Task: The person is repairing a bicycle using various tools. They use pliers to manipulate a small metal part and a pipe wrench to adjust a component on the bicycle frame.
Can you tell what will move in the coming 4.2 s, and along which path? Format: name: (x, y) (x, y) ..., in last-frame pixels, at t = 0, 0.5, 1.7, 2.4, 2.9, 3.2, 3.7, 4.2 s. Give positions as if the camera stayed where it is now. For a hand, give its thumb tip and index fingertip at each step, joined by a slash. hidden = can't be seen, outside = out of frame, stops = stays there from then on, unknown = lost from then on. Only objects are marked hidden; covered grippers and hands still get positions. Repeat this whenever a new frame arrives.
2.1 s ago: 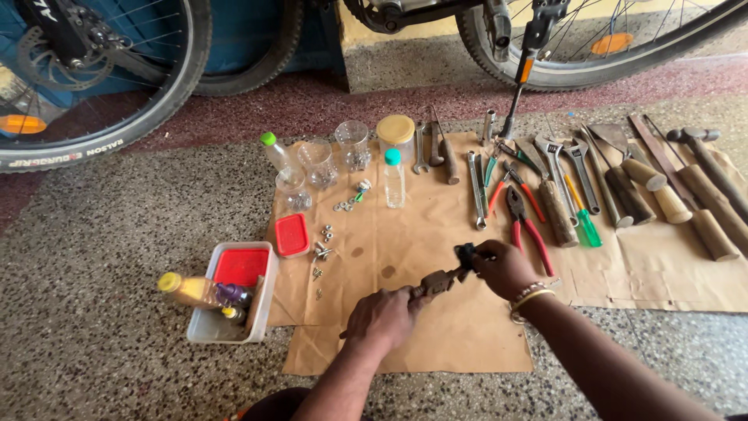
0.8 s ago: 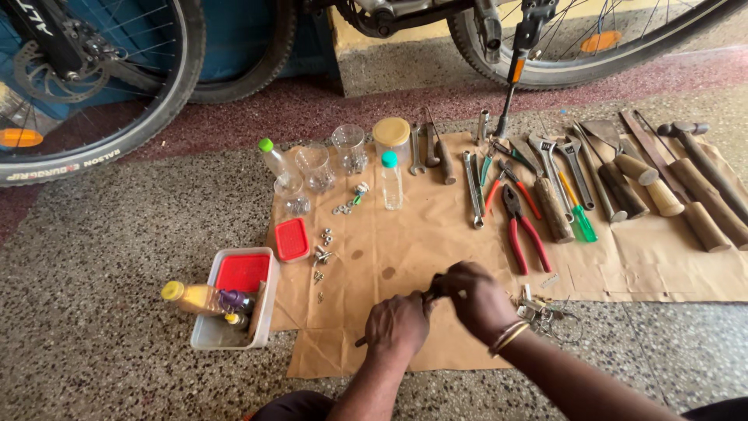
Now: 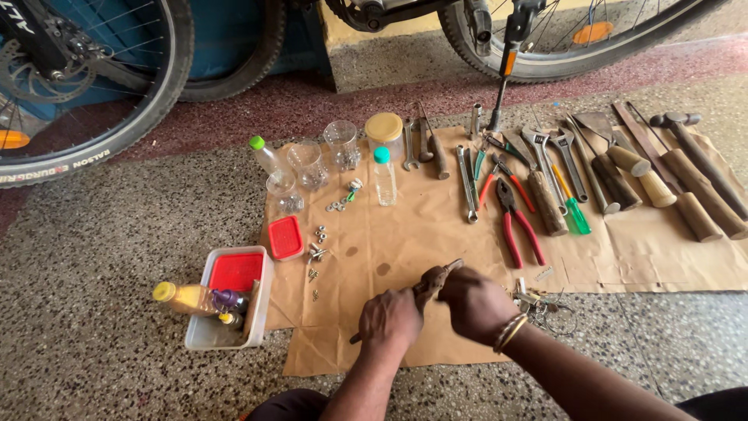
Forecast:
rusty pipe wrench: (413, 298) (415, 301) (417, 300) (417, 299) (414, 296) (420, 292) (430, 289) (430, 292)
small dark rag: (442, 287) (431, 290) (432, 282) (439, 290) (458, 264) (465, 249) (450, 265) (433, 279)
left hand: (419, 297)/(408, 305) (420, 295)/(414, 310) (429, 297)/(417, 308) (428, 296)/(415, 310) (426, 292)/(410, 307) (424, 289)/(415, 322) (440, 299)/(427, 306) (441, 308)/(430, 306)
right hand: (446, 296)/(436, 296) (429, 296)/(425, 286) (433, 286)/(429, 278) (435, 291)/(432, 284) (455, 270)/(453, 260) (467, 257)/(467, 249) (452, 272)/(448, 262) (439, 289)/(429, 279)

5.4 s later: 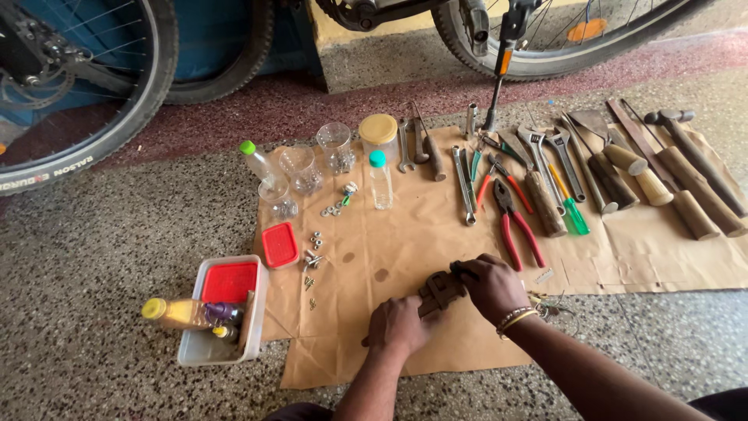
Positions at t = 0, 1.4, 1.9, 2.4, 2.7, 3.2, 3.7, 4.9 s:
small dark rag: (460, 271) (452, 281) (443, 288) (460, 284) (456, 292) (460, 290) (465, 292) (470, 271)
left hand: (446, 315)/(419, 315) (444, 314)/(407, 300) (433, 309)/(407, 294) (388, 317)/(378, 316) (401, 307)/(389, 332) (415, 316)/(393, 336) stops
right hand: (465, 277)/(460, 271) (460, 288)/(462, 285) (453, 292)/(446, 290) (458, 293)/(456, 289) (461, 303)/(456, 297) (468, 295)/(469, 291) (468, 297)/(467, 297) (473, 267)/(472, 261)

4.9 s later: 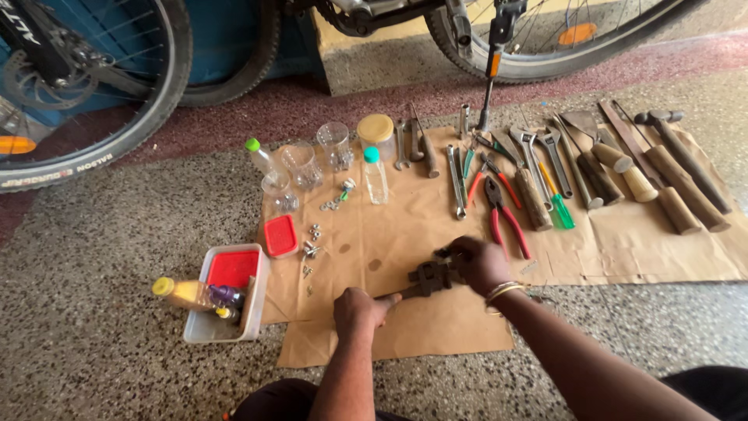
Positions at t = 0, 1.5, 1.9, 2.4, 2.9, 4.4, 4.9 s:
small dark rag: (452, 261) (468, 255) (500, 245) (483, 250) (477, 262) (469, 274) (466, 274)
right hand: (455, 257)/(455, 252) (464, 251)/(476, 245) (499, 237)/(498, 240) (483, 242)/(474, 239) (479, 263)/(472, 261) (461, 276)/(471, 274) (462, 272)/(471, 269)

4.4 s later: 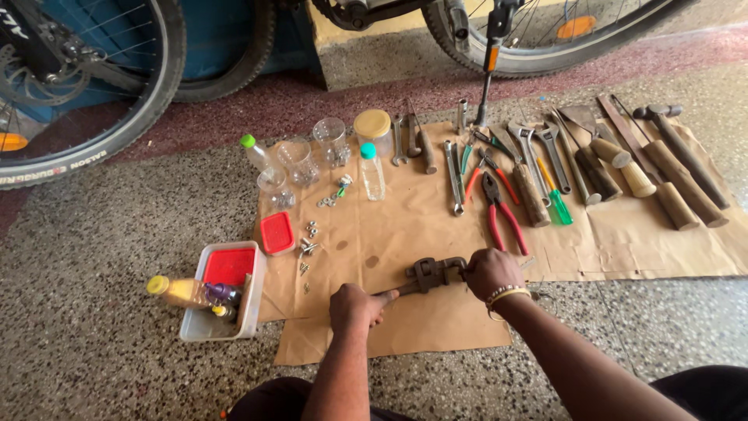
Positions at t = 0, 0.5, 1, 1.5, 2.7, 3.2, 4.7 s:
small dark rag: (467, 271) (465, 272) (442, 267) (449, 265) (440, 269) (421, 277) (444, 256)
left hand: (396, 296)/(375, 314) (396, 296)/(375, 318) (396, 296)/(376, 315) (397, 297)/(376, 317) (395, 298)/(374, 320) (395, 297)/(374, 317) (439, 272)/(422, 246)
right hand: (460, 273)/(470, 272) (460, 270)/(469, 266) (443, 266)/(439, 258) (451, 270)/(448, 262) (442, 270)/(435, 268) (427, 291)/(418, 288) (455, 251)/(449, 244)

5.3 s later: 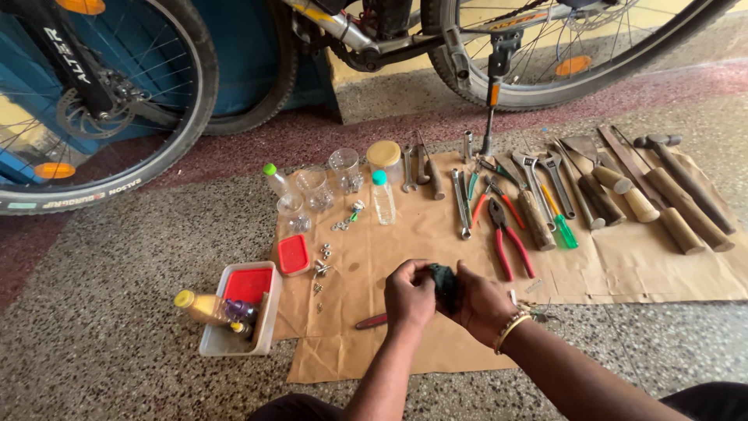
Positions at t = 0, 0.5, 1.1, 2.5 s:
small dark rag: (443, 284) (451, 296) (439, 297) (463, 304)
left hand: (428, 273)/(432, 266) (443, 301)/(444, 273) (433, 294)/(432, 283) (397, 309)/(394, 306)
right hand: (461, 266)/(440, 276) (441, 287)/(440, 289) (452, 281)/(438, 288) (460, 314)/(453, 303)

